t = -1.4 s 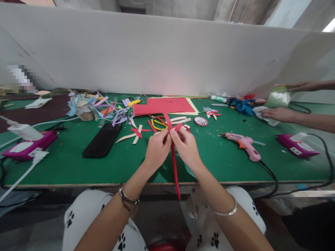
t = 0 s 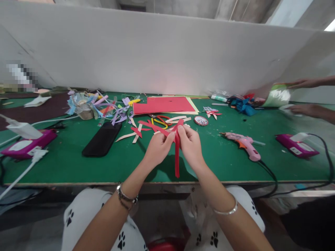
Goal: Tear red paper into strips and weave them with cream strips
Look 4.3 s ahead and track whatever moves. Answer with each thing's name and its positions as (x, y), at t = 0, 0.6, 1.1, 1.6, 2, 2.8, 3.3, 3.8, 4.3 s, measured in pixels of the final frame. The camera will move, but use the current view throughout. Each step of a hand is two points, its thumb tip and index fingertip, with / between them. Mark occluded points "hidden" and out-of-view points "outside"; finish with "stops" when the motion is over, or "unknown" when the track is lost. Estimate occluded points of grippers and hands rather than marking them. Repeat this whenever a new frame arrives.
red paper strip: (177, 136) (175, 130) (175, 127) (177, 127) (175, 126) (177, 125) (177, 125) (176, 125) (181, 124)
red paper strip: (165, 132) (167, 127) (166, 124) (167, 125) (163, 124) (165, 124) (162, 123) (163, 121) (167, 119)
right hand: (179, 125)/(181, 138) (175, 130)/(180, 142) (172, 131)/(177, 143) (173, 128)/(180, 141) (172, 130)/(178, 143) (175, 129)/(178, 141) (173, 130)/(178, 142) (172, 130)/(175, 141) (180, 125)/(182, 139)

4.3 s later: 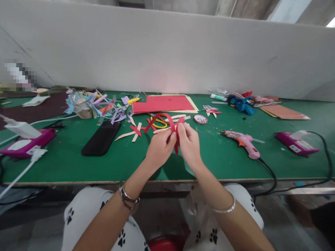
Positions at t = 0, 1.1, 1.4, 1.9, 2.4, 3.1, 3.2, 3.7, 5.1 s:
red paper strip: (180, 122) (176, 122) (180, 121) (179, 125) (211, 123) (194, 120) (191, 117) (156, 127) (176, 143)
red paper strip: (166, 117) (161, 118) (160, 119) (150, 116) (163, 140) (170, 146) stops
left hand: (175, 132)/(169, 144) (168, 128)/(164, 142) (171, 129)/(166, 144) (165, 125)/(164, 140) (170, 141)/(166, 141) (183, 141)/(189, 143) (176, 134)/(183, 138) (157, 124)/(161, 122) (172, 151)/(170, 158)
right hand: (179, 124)/(182, 138) (172, 128)/(175, 141) (176, 125)/(179, 139) (186, 120)/(187, 134) (229, 107)/(223, 113) (232, 107)/(217, 123) (237, 102)/(219, 120) (161, 141)/(164, 153) (174, 141)/(169, 134)

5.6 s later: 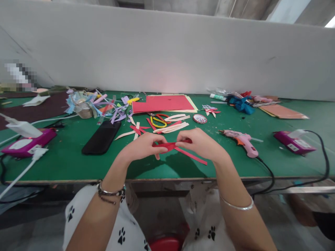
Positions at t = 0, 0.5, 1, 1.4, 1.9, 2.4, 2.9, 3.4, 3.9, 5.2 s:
red paper strip: (171, 146) (171, 139) (170, 134) (170, 135) (173, 134) (169, 131) (172, 131) (173, 130) (173, 132) (180, 145)
left hand: (170, 150)/(167, 152) (169, 139)/(164, 142) (167, 128)/(166, 127) (167, 129)/(170, 130) (171, 132)/(168, 137) (172, 134)/(169, 126) (172, 132)/(170, 137) (170, 131)/(168, 129) (169, 130)/(168, 125) (168, 128)/(169, 129)
right hand: (176, 144)/(180, 148) (180, 138)/(186, 143) (179, 135)/(184, 141) (179, 135)/(186, 141) (179, 134)/(183, 140) (174, 136)/(181, 145) (175, 135)/(176, 140) (175, 134)/(179, 141) (174, 136)/(173, 140) (172, 136)/(169, 141)

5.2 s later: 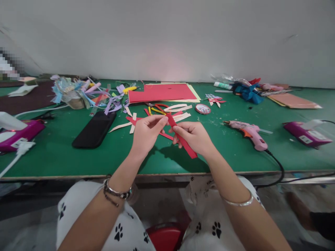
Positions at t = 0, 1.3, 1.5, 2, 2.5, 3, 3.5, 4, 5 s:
red paper strip: (182, 138) (180, 136) (178, 134) (171, 127) (166, 121) (164, 116) (166, 113) (170, 111) (168, 109)
left hand: (167, 118)/(169, 120) (169, 117)/(171, 120) (168, 117)/(171, 120) (161, 113)/(164, 114) (152, 107)/(155, 111) (149, 104)/(150, 111) (148, 105)/(147, 108) (147, 106)/(147, 106) (141, 104)/(143, 105)
right hand: (173, 128)/(169, 133) (172, 130)/(167, 133) (171, 132)/(167, 135) (170, 136)/(166, 135) (175, 134)/(168, 129) (179, 125)/(175, 129) (185, 120)/(184, 123) (193, 114)/(190, 118) (195, 111)/(196, 118)

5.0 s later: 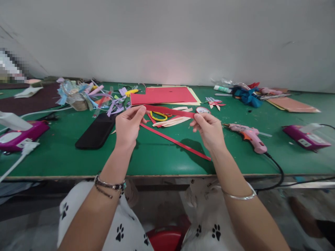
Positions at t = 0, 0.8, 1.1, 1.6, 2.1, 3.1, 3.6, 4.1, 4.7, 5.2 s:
red paper strip: (169, 112) (171, 143) (176, 151) (173, 146) (172, 147) (178, 137) (180, 141) (181, 140) stops
left hand: (143, 106)/(145, 107) (182, 136)/(183, 140) (183, 129)/(189, 146) (180, 130)/(183, 139) (183, 136)/(184, 143) (181, 136)/(175, 152) (177, 147)/(180, 149) (179, 141)/(184, 152) (181, 139)/(185, 151) (183, 149)/(187, 150)
right hand: (196, 114)/(196, 120) (183, 127)/(182, 130) (180, 126)/(177, 130) (183, 123)/(181, 128) (181, 123)/(180, 128) (187, 119)/(187, 126) (190, 117)/(191, 124) stops

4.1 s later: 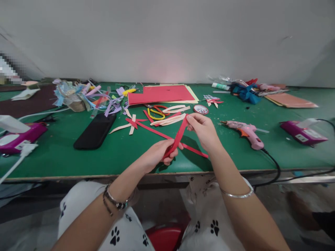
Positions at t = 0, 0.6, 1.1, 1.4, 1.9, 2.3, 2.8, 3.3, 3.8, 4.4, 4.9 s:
red paper strip: (178, 138) (178, 140) (179, 139) (181, 140) (180, 140) (179, 139) (179, 138) (175, 133) (173, 132) (171, 136) (171, 133)
left hand: (176, 139)/(180, 150) (177, 137)/(181, 149) (179, 147)/(183, 148) (181, 152)/(184, 151) (181, 143)/(186, 150) (181, 143)/(185, 148) (177, 141)/(181, 149) (168, 138)/(168, 148) (163, 137)/(161, 148) (168, 136)/(170, 142) (164, 136)/(160, 148)
right hand: (185, 116)/(186, 122) (186, 116)/(187, 123) (186, 116)/(187, 122) (186, 116)/(187, 122) (187, 116)/(187, 122) (186, 117)/(187, 122) (184, 119)/(184, 123) (179, 131)/(179, 131) (182, 124)/(181, 133) (175, 130)/(173, 140) (179, 126)/(178, 138)

